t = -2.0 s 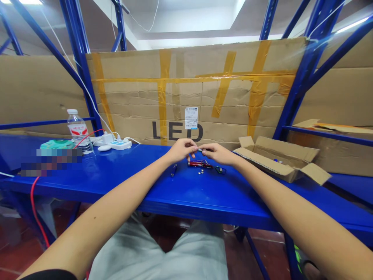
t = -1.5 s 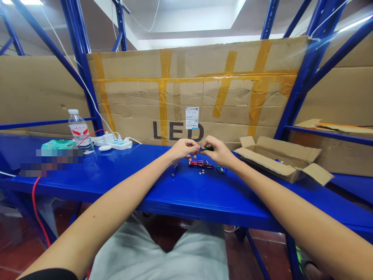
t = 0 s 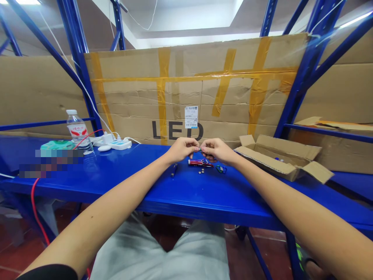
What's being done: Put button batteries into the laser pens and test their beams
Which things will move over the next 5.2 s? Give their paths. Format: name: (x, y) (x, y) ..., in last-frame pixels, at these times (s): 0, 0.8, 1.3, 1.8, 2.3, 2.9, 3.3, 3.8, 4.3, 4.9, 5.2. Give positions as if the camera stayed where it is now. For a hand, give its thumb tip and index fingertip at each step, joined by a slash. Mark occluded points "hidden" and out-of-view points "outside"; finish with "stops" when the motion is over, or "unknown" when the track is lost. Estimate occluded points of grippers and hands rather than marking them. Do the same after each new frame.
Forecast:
green laser pen: (202, 151) (204, 152) (190, 144) (187, 143) (188, 145) (190, 148) (191, 150) (192, 148) (188, 145) stops
green end cap with keychain: (220, 168) (220, 168) (220, 168) (218, 168) (214, 148) (197, 146) (200, 143) (198, 143) (193, 144) stops
left hand: (200, 149)/(198, 151) (201, 149)/(199, 150) (189, 135)/(187, 137) (190, 135)/(188, 139) (197, 144)/(195, 148) (198, 146)/(194, 151) (195, 142)/(196, 148) (195, 140)/(192, 147) (194, 140)/(189, 144) stops
right hand: (198, 150)/(203, 152) (201, 148)/(202, 152) (217, 166)/(222, 165) (217, 171)/(220, 170) (214, 152)/(214, 155) (199, 150)/(191, 146) (203, 145)/(196, 141) (199, 146)/(195, 142) (209, 156)/(209, 158) (206, 160)/(208, 161) (205, 160)/(207, 161)

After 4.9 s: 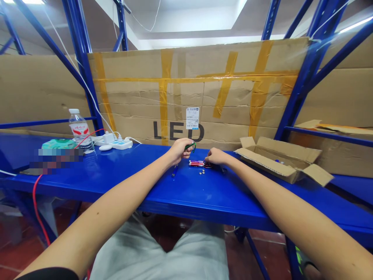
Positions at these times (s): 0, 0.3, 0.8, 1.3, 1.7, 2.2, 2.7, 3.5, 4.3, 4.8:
green laser pen: (189, 145) (189, 146) (189, 147) (190, 148) (191, 152) (191, 150) (199, 143) stops
left hand: (195, 142)/(191, 144) (194, 143)/(192, 144) (194, 143)/(193, 145) (195, 144)/(194, 145) (194, 142)/(193, 146) (188, 135)/(194, 144) (175, 128)/(193, 136) (182, 135)/(191, 138) stops
right hand: (206, 161)/(208, 162) (205, 161)/(207, 162) (206, 160)/(206, 162) (206, 152)/(204, 153) (195, 154)/(196, 153) (196, 152)/(192, 151) (205, 144)/(199, 143) (207, 143)/(204, 142) stops

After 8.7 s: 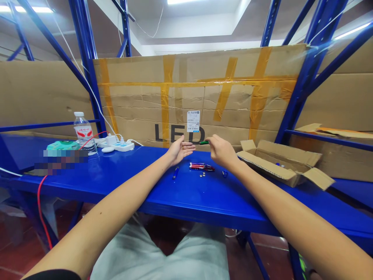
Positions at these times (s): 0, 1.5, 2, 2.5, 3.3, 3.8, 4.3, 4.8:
green laser pen: (205, 142) (197, 159) (198, 162) (199, 162) (194, 163) stops
blue laser pen: (175, 173) (175, 173) (175, 173) (175, 173) (175, 173) (183, 176) (188, 175) (214, 159)
left hand: (183, 135)/(193, 143) (192, 160)/(194, 158) (193, 162)/(194, 162) (195, 165)/(195, 163) (181, 164)/(177, 162) (184, 171)/(185, 169) (189, 174)/(187, 170) (199, 171)/(198, 169)
right hand: (211, 144)/(205, 142) (206, 158)/(204, 159) (205, 162)/(206, 164) (206, 160)/(206, 163) (220, 160)/(220, 161) (193, 162)/(202, 169) (192, 181)/(196, 180) (214, 160)/(213, 158)

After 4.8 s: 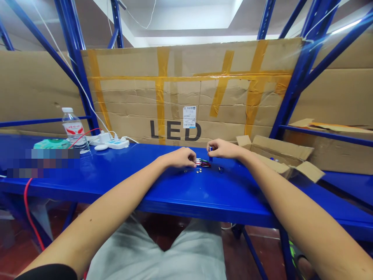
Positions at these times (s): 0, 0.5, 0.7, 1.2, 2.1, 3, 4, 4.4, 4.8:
blue laser pen: (210, 155) (207, 160) stops
left hand: (195, 167)/(194, 166) (201, 172)/(202, 173) (200, 173)/(201, 172) (193, 170)/(203, 172) (195, 172)/(197, 172) (201, 157)/(204, 158) (208, 161)/(208, 161) (205, 155)/(208, 156) (209, 160)/(211, 164)
right hand: (210, 156)/(210, 154) (211, 166)/(209, 164) (211, 167)/(209, 165) (212, 167)/(209, 165) (211, 168)/(208, 166) (210, 170)/(208, 170) (211, 167)/(211, 168) (212, 171)/(203, 172) (209, 169)/(209, 169)

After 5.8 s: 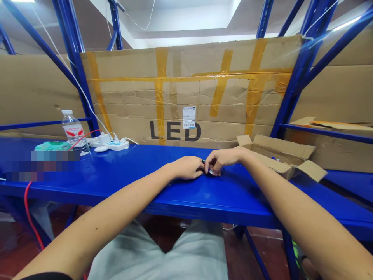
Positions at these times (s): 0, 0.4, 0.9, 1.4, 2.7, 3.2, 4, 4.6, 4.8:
blue laser pen: (211, 170) (209, 164) (206, 161) (201, 162) (196, 149) (196, 149) (198, 150) (199, 144) (193, 144)
left hand: (201, 173)/(204, 174) (200, 164)/(201, 165) (202, 160)/(206, 162) (188, 168)/(188, 168) (197, 149)/(194, 150) (196, 150)/(194, 150) (196, 150)/(195, 151) (195, 145)/(190, 144) (190, 138)/(186, 138)
right hand: (215, 176)/(207, 175) (212, 171)/(208, 168) (208, 168)/(207, 166) (203, 168)/(203, 168) (197, 150)/(197, 150) (198, 148)/(198, 151) (195, 151)/(200, 152) (201, 139)/(199, 140) (213, 154)/(220, 155)

